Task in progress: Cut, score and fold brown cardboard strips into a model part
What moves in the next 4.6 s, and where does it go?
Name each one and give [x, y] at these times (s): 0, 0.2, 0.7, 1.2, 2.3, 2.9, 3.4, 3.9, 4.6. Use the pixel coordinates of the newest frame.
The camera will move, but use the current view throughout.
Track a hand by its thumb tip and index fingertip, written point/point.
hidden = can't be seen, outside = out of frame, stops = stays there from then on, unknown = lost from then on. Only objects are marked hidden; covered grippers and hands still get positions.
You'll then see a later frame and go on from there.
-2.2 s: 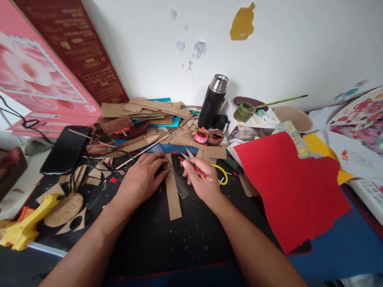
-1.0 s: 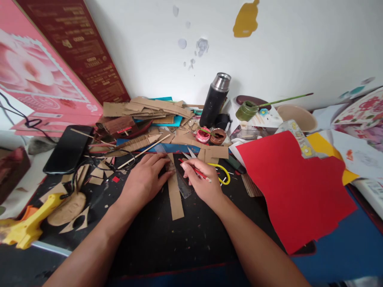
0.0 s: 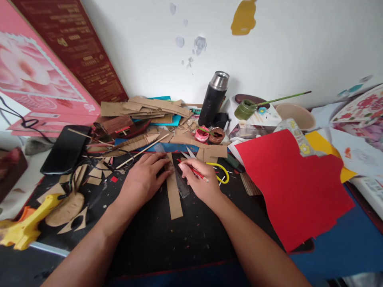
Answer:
red pencil: [195, 171] [194, 171] [194, 171] [194, 172] [194, 171] [195, 167] [188, 166] stops
right hand: [181, 165]/[179, 168] [180, 165]/[178, 169] [180, 165]/[178, 170] [180, 165]/[178, 171] [179, 165]/[177, 168] [182, 156]/[177, 163] [175, 160]/[171, 162] [173, 161]/[169, 161] [173, 160]/[168, 160]

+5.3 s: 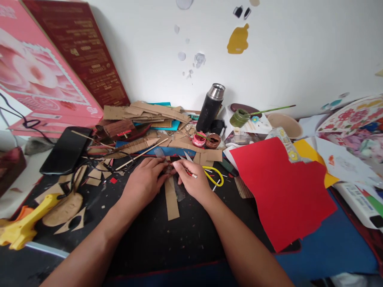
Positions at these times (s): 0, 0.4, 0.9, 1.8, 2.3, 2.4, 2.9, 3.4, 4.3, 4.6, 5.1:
brown cardboard strip: [170, 190] [170, 190] [171, 190] [170, 189] [170, 189] [170, 189] [172, 192] [165, 160] [170, 167] [177, 179] [175, 187]
metal ruler: [172, 175] [173, 177] [173, 178] [159, 191] [160, 198] [161, 199] [161, 199] [161, 199] [161, 199] [161, 199] [159, 191]
red pencil: [186, 169] [187, 169] [193, 174] [197, 171] [195, 173] [195, 173] [196, 172] [203, 168] [206, 167] [203, 169] [196, 172]
left hand: [168, 171]/[170, 166] [167, 171]/[169, 165] [167, 171]/[169, 166] [158, 165]/[156, 168] [170, 172]/[169, 155] [169, 171]/[169, 155] [160, 159]/[157, 150] [136, 149]/[131, 143] [172, 171]/[165, 181] [182, 181]/[171, 192] [153, 180]/[163, 174]
right hand: [173, 161]/[172, 171] [174, 161]/[172, 171] [180, 164]/[176, 176] [185, 161]/[179, 172] [185, 161]/[178, 170] [185, 161]/[179, 169] [186, 160]/[180, 169] [192, 157]/[188, 172] [195, 154]/[189, 167] [187, 159]/[189, 173] [177, 167]/[182, 179]

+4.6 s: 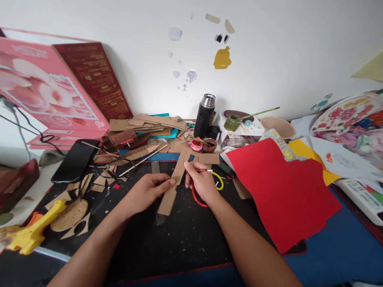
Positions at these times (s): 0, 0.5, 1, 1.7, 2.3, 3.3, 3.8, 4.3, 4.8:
brown cardboard strip: [175, 180] [174, 189] [172, 189] [172, 190] [172, 190] [172, 201] stops
metal ruler: [158, 192] [159, 193] [157, 194] [157, 195] [149, 202] hidden hidden hidden hidden
red pencil: [200, 170] [193, 174] [189, 173] [189, 175] [187, 177] [194, 173] [195, 173] [193, 174] [192, 175]
left hand: [179, 181]/[171, 194] [154, 185]/[164, 179] [155, 185]/[163, 180] [158, 188]/[160, 184] [154, 186]/[159, 177] [172, 186]/[173, 165] [171, 184]/[169, 169] stops
right hand: [184, 161]/[187, 175] [175, 169]/[181, 182] [174, 170]/[177, 180] [176, 169]/[176, 175] [175, 171]/[175, 177] [181, 164]/[178, 173] [183, 163]/[179, 173] [179, 164]/[176, 174] [178, 165]/[176, 174]

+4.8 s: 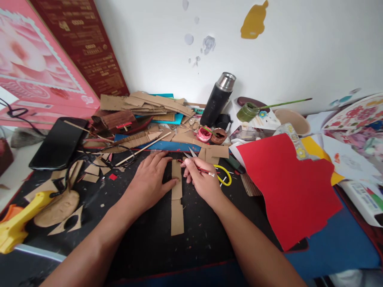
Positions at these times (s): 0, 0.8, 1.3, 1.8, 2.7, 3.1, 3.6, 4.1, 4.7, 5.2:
right hand: [186, 158]/[181, 167] [189, 157]/[183, 166] [190, 156]/[184, 166] [185, 158]/[181, 167] [186, 158]/[182, 167] [188, 156]/[183, 167] [185, 158]/[181, 168] [184, 158]/[180, 168] [192, 154]/[186, 165] [191, 155]/[185, 165]

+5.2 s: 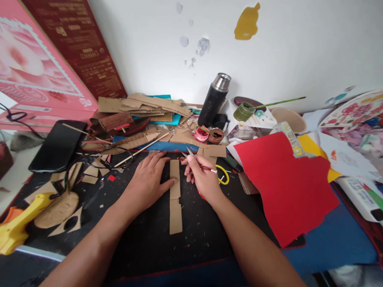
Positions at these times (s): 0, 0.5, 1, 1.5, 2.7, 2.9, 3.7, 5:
metal ruler: hidden hidden hidden hidden [139, 201] [139, 201] [161, 175] [162, 176]
left hand: [172, 177]/[170, 160] [172, 177]/[170, 160] [172, 177]/[171, 161] [173, 175]/[171, 160] [150, 169]/[147, 161] [149, 168]/[147, 157] [177, 161]/[169, 150] [168, 161]/[168, 156]

